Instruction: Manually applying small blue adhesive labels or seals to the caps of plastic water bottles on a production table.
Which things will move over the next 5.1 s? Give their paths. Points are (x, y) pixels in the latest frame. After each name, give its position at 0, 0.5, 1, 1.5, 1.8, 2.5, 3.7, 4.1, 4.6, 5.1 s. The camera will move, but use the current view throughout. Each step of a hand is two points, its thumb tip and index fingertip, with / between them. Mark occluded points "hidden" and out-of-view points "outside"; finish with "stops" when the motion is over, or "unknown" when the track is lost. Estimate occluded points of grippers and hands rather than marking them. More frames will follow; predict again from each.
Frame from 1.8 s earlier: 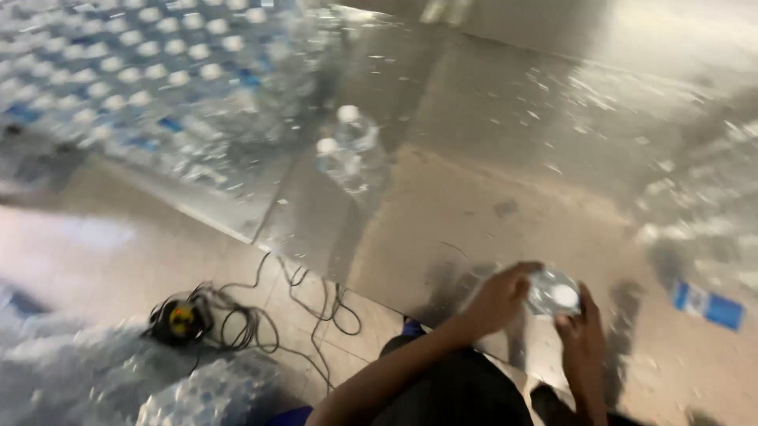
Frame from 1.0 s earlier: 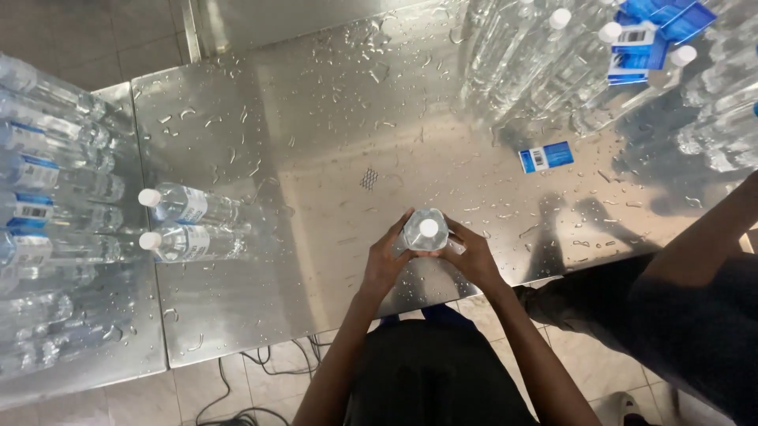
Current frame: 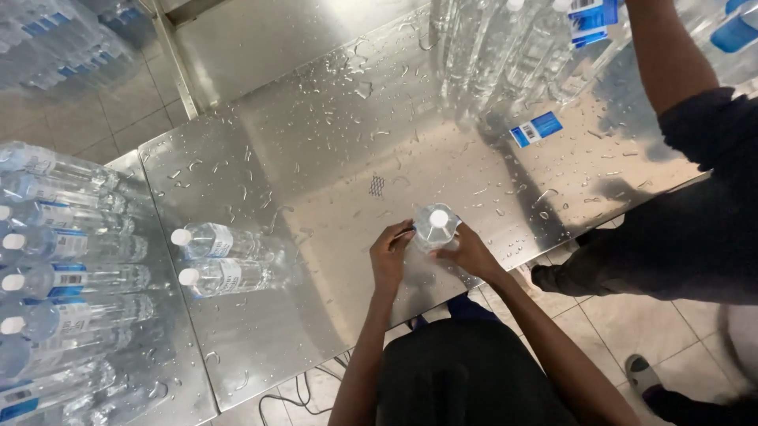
clear water bottle with white cap: (434, 228) (424, 233) (411, 238) (421, 234) (424, 235) (423, 237) (417, 246) (413, 246) (383, 258) (264, 306)
left hand: (410, 232)/(411, 224) (395, 232)/(404, 227) (393, 244)/(395, 223) (400, 242)/(403, 222) (399, 245)/(403, 222) (427, 266)/(398, 234) (388, 250)/(395, 247) (389, 252)/(391, 243) (360, 267)/(366, 263) (299, 292)/(255, 315)
right hand: (430, 257)/(444, 214) (421, 259)/(434, 224) (415, 278)/(429, 215) (420, 264)/(428, 216) (421, 264)/(432, 218) (425, 266)/(431, 231) (415, 272)/(421, 231) (411, 275)/(419, 233) (387, 283)/(392, 241) (351, 271)/(345, 230)

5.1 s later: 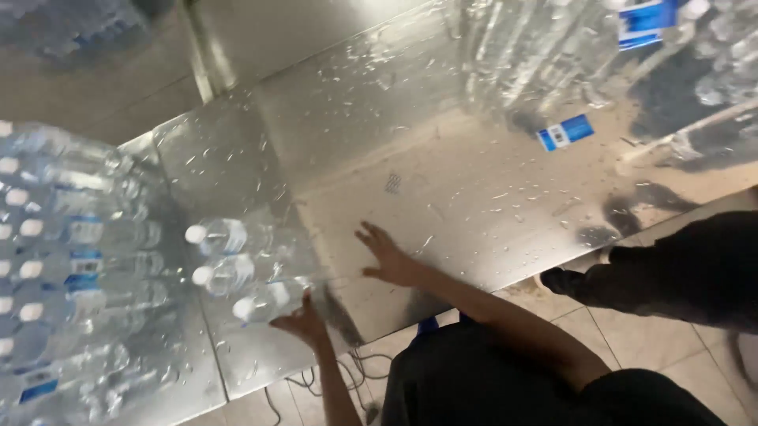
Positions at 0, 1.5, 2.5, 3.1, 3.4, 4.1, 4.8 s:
clear water bottle with white cap: (272, 301) (256, 286) stops
clear water bottle with white cap: hidden (540, 44) (463, 200) (450, 222) stops
blue and white sleeve label: (565, 133) (433, 186) (434, 242) (415, 254) (443, 261) (456, 252) (469, 244)
left hand: (308, 286)/(263, 305) (432, 193)/(426, 188) (441, 272)/(435, 243) (410, 250)/(411, 239) (439, 242)/(442, 234) (425, 223)/(438, 243) (469, 225)/(459, 233)
right hand: (361, 270)/(358, 228) (461, 174)/(455, 170) (463, 205)/(465, 187) (438, 215)/(451, 200) (435, 214)/(451, 229) (419, 254)/(441, 258) (475, 187)/(481, 207)

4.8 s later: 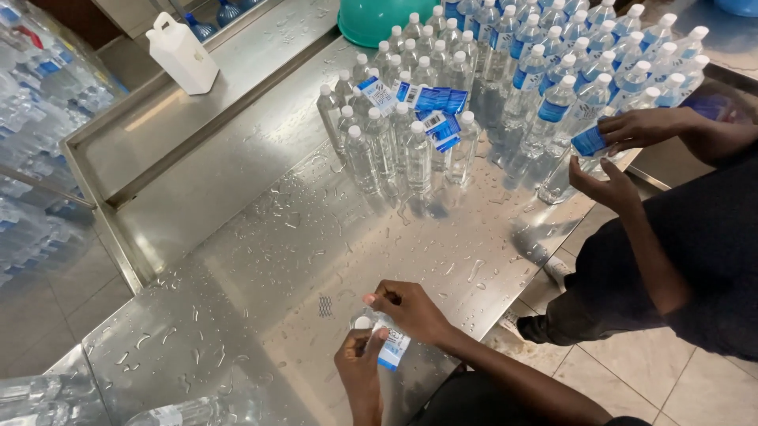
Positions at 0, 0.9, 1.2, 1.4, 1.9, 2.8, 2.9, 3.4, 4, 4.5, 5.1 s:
blue and white sleeve label: (390, 346) (376, 341) (371, 343) (353, 340) (350, 332) (353, 326) (351, 329) (357, 325) (360, 320) (367, 328) (369, 332)
left hand: (384, 328)/(381, 338) (377, 341)/(373, 337) (369, 343)/(369, 338) (345, 349)/(343, 347) (357, 329)/(351, 326) (356, 323)/(359, 321) (354, 319)/(354, 318) (356, 320)/(355, 314) (353, 323)/(357, 317) (363, 335)/(347, 318) (374, 341)/(351, 327)
right hand: (366, 298)/(382, 311) (397, 323)/(385, 316) (399, 324)/(387, 316) (397, 330)/(386, 325) (391, 323)/(378, 316) (389, 323)/(377, 313) (382, 329)/(375, 309) (385, 311)/(370, 303) (379, 310)/(366, 303) (383, 324)/(372, 303) (381, 330)/(380, 303)

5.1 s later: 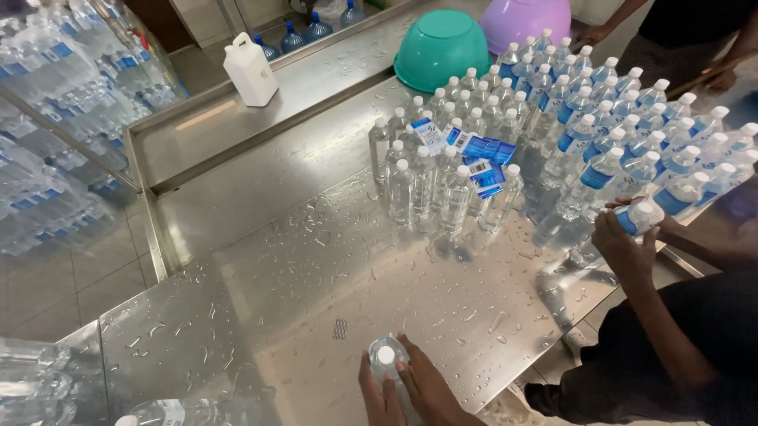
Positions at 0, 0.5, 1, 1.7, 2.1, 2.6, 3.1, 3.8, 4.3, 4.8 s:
clear water bottle with white cap: (387, 357) (389, 360) (385, 368) (388, 369) (386, 369) (367, 392) outside stops
clear water bottle with white cap: (402, 195) (402, 195) (402, 195) (402, 195) (402, 195) (402, 195) (401, 193) (400, 189) (404, 306) (406, 326)
blue and white sleeve label: (387, 361) (389, 364) (385, 372) (389, 373) (387, 373) (367, 395) outside stops
left hand: (385, 373)/(364, 353) (376, 371)/(367, 355) (381, 385)/(368, 356) (376, 383)/(368, 359) (370, 380)/(371, 371) (349, 402)/(354, 394) outside outside (398, 377)/(384, 356) outside/(367, 414)
right hand: (398, 362)/(399, 334) (417, 354)/(411, 329) (412, 358)/(402, 343) (416, 363)/(402, 342) (414, 390)/(406, 343) (380, 413)/(386, 363) outside/(288, 384) (389, 192)/(407, 168) (401, 311)/(401, 274) (448, 156)/(432, 135)

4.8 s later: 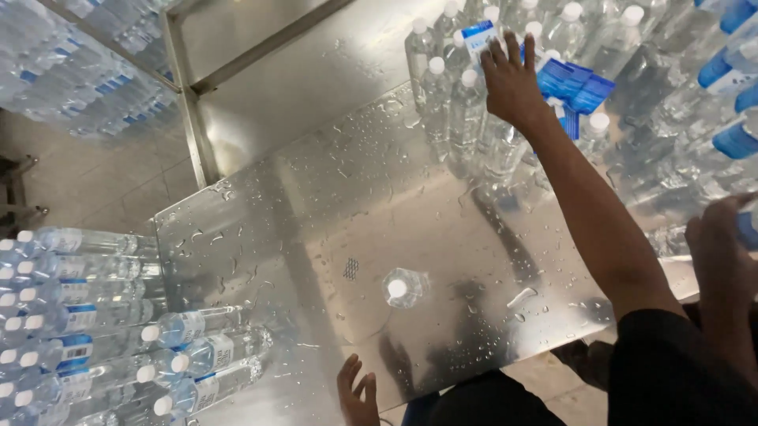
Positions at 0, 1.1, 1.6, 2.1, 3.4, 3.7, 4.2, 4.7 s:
blue and white sleeve label: (481, 43) (414, 399) hidden hidden (336, 418) (309, 397) (349, 386) (389, 366)
left hand: (371, 374)/(354, 357) (409, 377)/(401, 359) unknown
right hand: (502, 83)/(484, 50) outside/(457, 388) outside outside (340, 425)/(353, 399) (313, 411)/(319, 391) (362, 390)/(365, 379) (406, 339)/(404, 343)

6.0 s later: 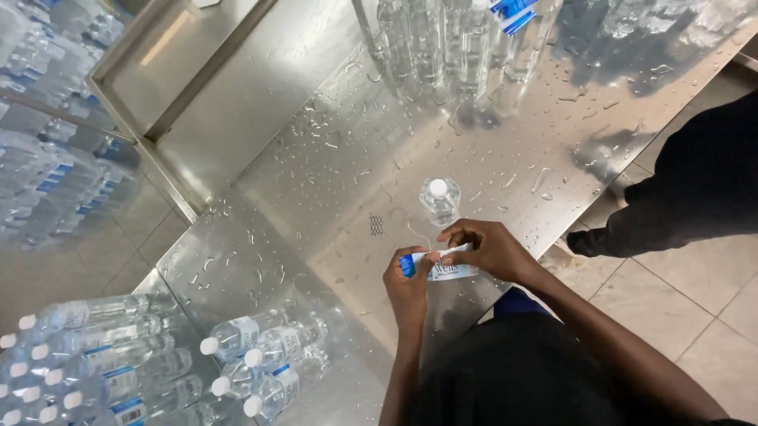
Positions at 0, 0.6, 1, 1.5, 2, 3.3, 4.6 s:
blue and white sleeve label: (438, 264) (452, 251) (479, 266) (448, 184) (439, 188) (439, 175) (439, 188)
left hand: (433, 250)/(427, 250) (426, 241)/(434, 239) (441, 240)/(452, 258) (459, 197)/(444, 211) (438, 198)/(426, 193) (447, 199)/(433, 178) (437, 199)/(411, 182)
right hand: (442, 263)/(443, 244) (463, 233)/(462, 237) (495, 252)/(494, 249) (470, 196)/(469, 195) (481, 190)/(457, 198) (468, 178)/(453, 173) (450, 173)/(440, 158)

